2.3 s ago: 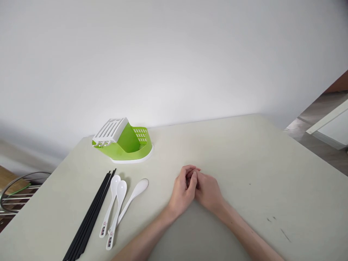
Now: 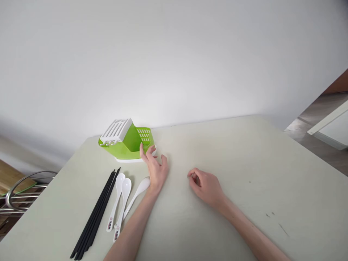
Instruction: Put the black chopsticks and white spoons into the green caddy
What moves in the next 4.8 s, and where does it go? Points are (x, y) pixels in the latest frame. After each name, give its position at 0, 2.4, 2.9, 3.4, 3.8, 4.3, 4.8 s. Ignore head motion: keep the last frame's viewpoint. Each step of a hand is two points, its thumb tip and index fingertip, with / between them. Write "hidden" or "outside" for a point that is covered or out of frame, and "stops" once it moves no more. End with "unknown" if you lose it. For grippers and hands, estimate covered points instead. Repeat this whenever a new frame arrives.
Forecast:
green utensil caddy: (127, 143) (173, 144) (181, 147) (190, 150) (191, 150) (192, 146) (192, 143)
left hand: (163, 156)/(156, 147) (141, 152)/(144, 149) unknown

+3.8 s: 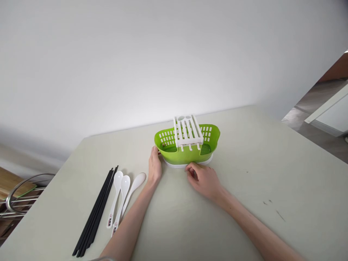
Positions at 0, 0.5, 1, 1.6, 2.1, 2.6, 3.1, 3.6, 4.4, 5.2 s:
three white spoons: (123, 196) (123, 196) (123, 196) (123, 196) (123, 196) (126, 199) (133, 197) (154, 195) (202, 193) (226, 189)
left hand: (155, 147)/(165, 147) (159, 147)/(166, 143) (162, 148)/(164, 142) (157, 151)/(159, 145) (126, 176)/(122, 166) (136, 191)/(129, 171) (144, 189)/(144, 172) (164, 188)/(164, 172) (214, 185)/(210, 169) (232, 178)/(224, 161)
right hand: (190, 173)/(188, 174) (190, 173)/(186, 171) (190, 174)/(185, 171) (193, 171)/(188, 170) (194, 171)/(189, 172) (194, 171)/(190, 172) (194, 171)/(190, 173) (196, 168)/(193, 170) (231, 160)/(227, 160) (237, 160)/(233, 160)

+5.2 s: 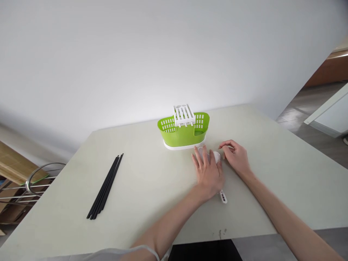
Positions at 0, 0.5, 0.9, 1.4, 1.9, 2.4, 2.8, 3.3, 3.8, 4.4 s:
pair of black chopsticks: (103, 186) (103, 186) (103, 186) (109, 186) (148, 190) (164, 189) stops
pair of black chopsticks: (106, 186) (106, 186) (106, 186) (112, 187) (151, 191) (168, 190) stops
pair of black chopsticks: (109, 185) (109, 185) (112, 185) (115, 186) (155, 188) (172, 186) stops
left hand: (219, 163)/(214, 150) (215, 161)/(212, 149) (140, 155)/(142, 148) (127, 172)/(127, 158) (166, 175)/(163, 160) (169, 164)/(169, 155) (163, 149)/(164, 146) (166, 153)/(170, 154) (167, 153)/(170, 152) (168, 159)/(168, 148)

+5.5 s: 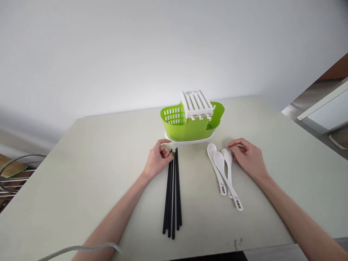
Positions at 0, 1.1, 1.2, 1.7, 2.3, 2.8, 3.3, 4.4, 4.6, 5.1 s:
pair of black chopsticks: (169, 192) (169, 192) (169, 192) (169, 192) (169, 192) (166, 192) (166, 191) (164, 189) (158, 187) (152, 183)
left hand: (171, 155)/(171, 144) (171, 155)/(171, 144) (171, 155)/(171, 144) (171, 155)/(172, 144) (170, 157)/(171, 144) (169, 159)/(172, 144) (169, 153)/(167, 146) (169, 150)/(167, 150) stops

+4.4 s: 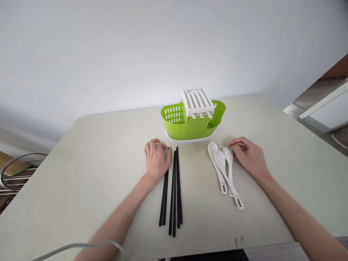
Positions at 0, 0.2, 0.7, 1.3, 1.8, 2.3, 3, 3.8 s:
pair of black chopsticks: (165, 188) (159, 185) (152, 181) (152, 181) (153, 183) (154, 181) (154, 169) (175, 172)
left hand: (169, 149)/(167, 149) (170, 149)/(167, 149) (170, 149)/(168, 151) (170, 149)/(168, 151) (169, 151)/(167, 153) (170, 145)/(169, 151) (149, 133)/(151, 143) (157, 123)/(160, 136)
right hand: (234, 148)/(230, 147) (234, 148)/(230, 147) (234, 148)/(230, 147) (234, 148)/(230, 147) (234, 148)/(230, 147) (235, 148)/(230, 147) (234, 147)/(230, 146) (244, 142)/(240, 144)

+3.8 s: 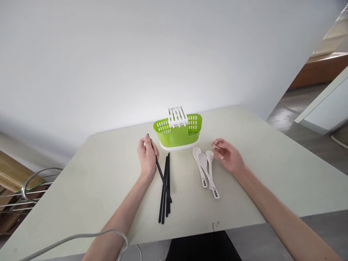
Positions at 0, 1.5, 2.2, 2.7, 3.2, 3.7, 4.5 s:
pair of black chopsticks: (159, 168) (191, 150) (153, 126) (143, 119) (155, 120) stops
left hand: (147, 135)/(151, 144) (173, 132)/(176, 138) (121, 110)/(130, 118) (122, 104)/(128, 112) (150, 107)/(151, 116) (151, 107)/(152, 114) (167, 159)/(161, 161)
right hand: (218, 145)/(216, 147) (214, 162)/(203, 168) (214, 161)/(203, 161) (216, 160)/(203, 154) (211, 158)/(201, 154) stops

